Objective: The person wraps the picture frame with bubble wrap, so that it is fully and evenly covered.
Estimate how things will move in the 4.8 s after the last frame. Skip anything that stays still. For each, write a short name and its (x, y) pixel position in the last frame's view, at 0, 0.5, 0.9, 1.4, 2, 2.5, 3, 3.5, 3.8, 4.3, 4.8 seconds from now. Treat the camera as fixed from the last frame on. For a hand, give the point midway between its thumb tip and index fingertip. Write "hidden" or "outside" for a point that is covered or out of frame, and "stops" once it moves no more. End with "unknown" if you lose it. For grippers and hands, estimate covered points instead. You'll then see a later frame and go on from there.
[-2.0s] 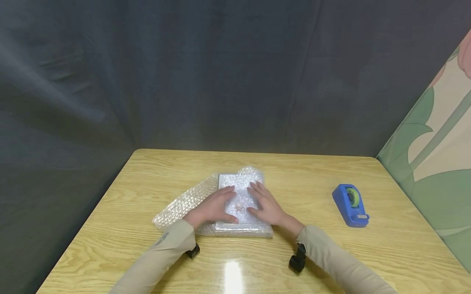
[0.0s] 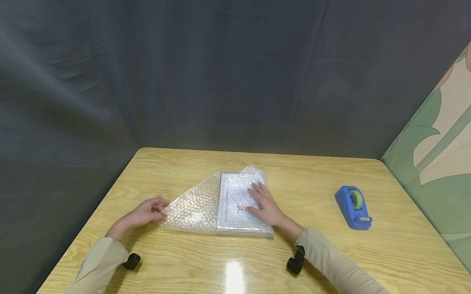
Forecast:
clear bubble wrap sheet: (220, 206) (221, 205) (227, 203) (241, 204) stops
left hand: (173, 209) (176, 204) (198, 192) (239, 197) (252, 212) (251, 216) (223, 187) (226, 190) (229, 190) unknown

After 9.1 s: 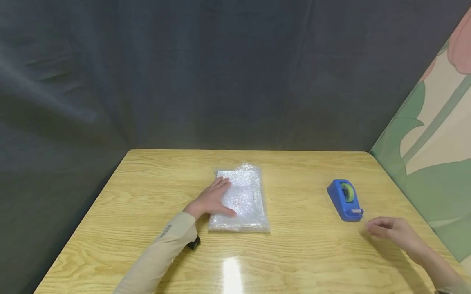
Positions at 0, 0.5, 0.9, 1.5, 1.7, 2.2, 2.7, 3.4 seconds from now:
strip of clear tape: (361, 220) (358, 229) (359, 225) (359, 219) (358, 218) (357, 217) (360, 219) (311, 188)
right hand: (372, 227) (365, 240) unknown

